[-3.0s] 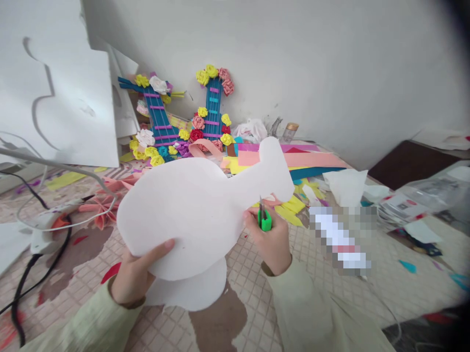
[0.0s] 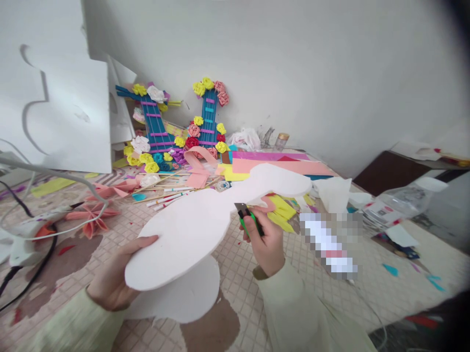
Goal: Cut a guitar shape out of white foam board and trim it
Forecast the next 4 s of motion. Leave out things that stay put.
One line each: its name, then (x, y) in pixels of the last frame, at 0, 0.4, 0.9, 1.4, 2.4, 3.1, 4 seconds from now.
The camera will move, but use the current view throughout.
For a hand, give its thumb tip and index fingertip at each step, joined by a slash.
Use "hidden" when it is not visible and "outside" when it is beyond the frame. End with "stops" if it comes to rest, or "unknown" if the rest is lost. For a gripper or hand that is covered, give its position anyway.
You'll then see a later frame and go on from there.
left hand: (161, 244)/(173, 240) (158, 244)/(172, 238) (159, 244)/(169, 238) (159, 244)/(170, 235) (152, 241)/(168, 232) (155, 244)/(169, 237) (155, 244)/(169, 236)

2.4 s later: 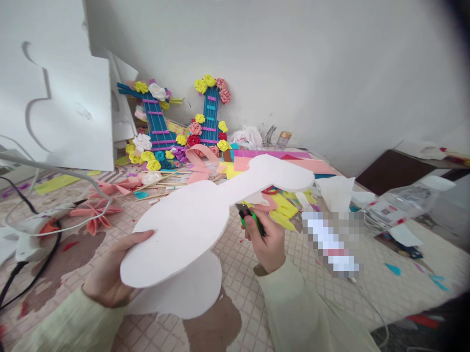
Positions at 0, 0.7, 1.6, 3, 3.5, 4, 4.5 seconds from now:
white foam guitar cutout: (203, 211) (207, 216) (207, 214) (196, 206) (189, 199) (187, 197) (198, 206)
green utility knife: (250, 220) (252, 221) (253, 221) (251, 224) (246, 222) (240, 224) (250, 222)
left hand: (154, 238)/(170, 229) (157, 241)/(171, 234) (158, 241)/(171, 233) (150, 236)/(161, 225) (145, 233)/(150, 223) (143, 230)/(151, 220) (152, 235)/(162, 221)
right hand: (247, 221)/(244, 216) (249, 221)/(244, 216) (250, 220)/(245, 216) (246, 224)/(245, 202) (244, 228)/(245, 195) (238, 232)/(236, 208) (251, 214)/(243, 218)

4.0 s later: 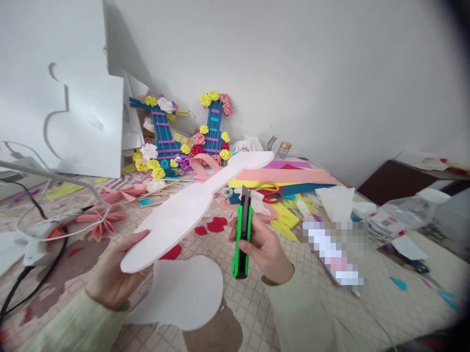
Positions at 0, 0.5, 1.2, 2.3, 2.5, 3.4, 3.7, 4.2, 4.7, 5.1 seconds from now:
white foam guitar cutout: (191, 204) (201, 213) (209, 222) stops
green utility knife: (242, 233) (252, 231) (251, 225) (249, 225) (253, 224) (246, 225) (249, 225) (250, 224) (248, 225) (246, 226)
left hand: (148, 237)/(156, 227) (156, 241)/(167, 228) (161, 248)/(174, 240) (158, 246)/(172, 235) (160, 245)/(174, 233) (163, 246)/(175, 236) stops
right hand: (241, 241)/(238, 216) (253, 223)/(245, 226) (250, 226)/(246, 231) (247, 228)/(248, 237) (251, 226)/(249, 234) (245, 228)/(245, 238) (247, 227)/(246, 236) (249, 226)/(248, 235) (246, 227)/(247, 238) (245, 229)/(245, 238)

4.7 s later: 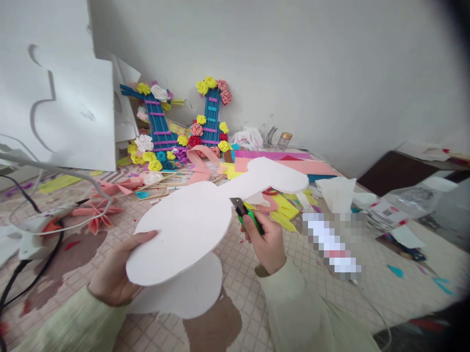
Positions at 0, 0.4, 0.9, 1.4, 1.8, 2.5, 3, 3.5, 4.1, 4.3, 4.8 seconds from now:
white foam guitar cutout: (205, 211) (204, 211) (202, 208) (194, 199) (193, 201) (197, 202) (185, 212) (189, 216) (188, 201) (191, 199) (172, 203)
green utility knife: (247, 216) (245, 217) (246, 227) (247, 217) (236, 231) (246, 222) (226, 246) (242, 238) (251, 235) (257, 231) (231, 235)
left hand: (159, 239)/(171, 230) (159, 239)/(170, 230) (155, 238)/(166, 226) (152, 234)/(159, 217) (154, 234)/(161, 217) (158, 233)/(162, 213) (158, 235)/(168, 215) (163, 242)/(169, 213) (179, 259)/(177, 221) (166, 254)/(164, 218) (163, 271)/(151, 229)
right hand: (245, 219)/(246, 230) (243, 221)/(243, 229) (245, 220)/(242, 231) (247, 223)/(241, 204) (230, 242)/(230, 220) (240, 228)/(241, 211) (204, 260)/(217, 243) (221, 246)/(230, 232) (236, 222)/(243, 209) (240, 217)/(244, 205) (218, 243)/(221, 229)

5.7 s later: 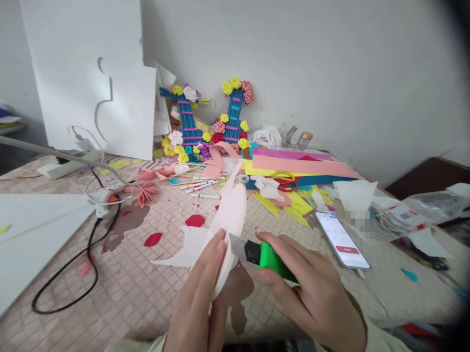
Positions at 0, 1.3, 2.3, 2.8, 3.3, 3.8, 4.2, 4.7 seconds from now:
white foam guitar cutout: (231, 215) (235, 217) (235, 216) (236, 218) (235, 218) (232, 215) (205, 202) (206, 223)
green utility knife: hidden (278, 255) (274, 253) (275, 250) hidden hidden (285, 230) (292, 239)
left hand: (222, 286)/(222, 248) (238, 276)/(237, 235) (241, 275)/(237, 235) (238, 278)/(238, 240) (236, 282)/(236, 242) (233, 282)/(230, 241) (219, 255)/(240, 224) (225, 288)/(232, 253)
right hand: (264, 274)/(257, 237) (279, 281)/(272, 243) (274, 277)/(268, 239) (278, 274)/(268, 240) (276, 260)/(268, 233) (281, 232)/(274, 214) (264, 229)/(265, 224) (267, 188)/(268, 182)

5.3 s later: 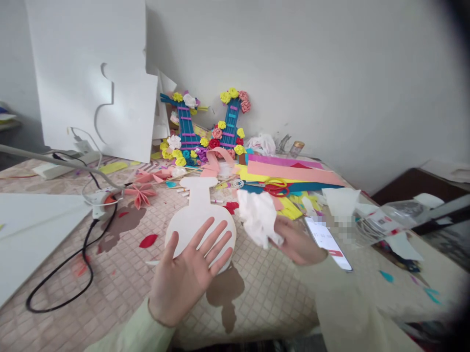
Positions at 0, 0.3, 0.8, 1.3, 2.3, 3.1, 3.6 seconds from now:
white foam guitar cutout: (200, 219) (200, 219) (200, 219) (200, 219) (201, 226) (191, 243) (189, 244)
crumpled white tissue: (258, 217) (246, 257) (245, 264) (245, 275) (256, 267) (237, 248) (222, 226)
left hand: (178, 232)/(213, 218) (230, 253)/(227, 229) (228, 258)/(225, 238) (221, 251)/(221, 250) (218, 253)/(218, 238) (210, 257)/(213, 239) (214, 256)/(213, 240)
right hand: (265, 221)/(260, 226) (257, 245)/(244, 254) (267, 255)/(257, 251) (260, 273)/(261, 289) (253, 236)/(253, 236) (239, 231)/(233, 232) (221, 212)/(217, 214)

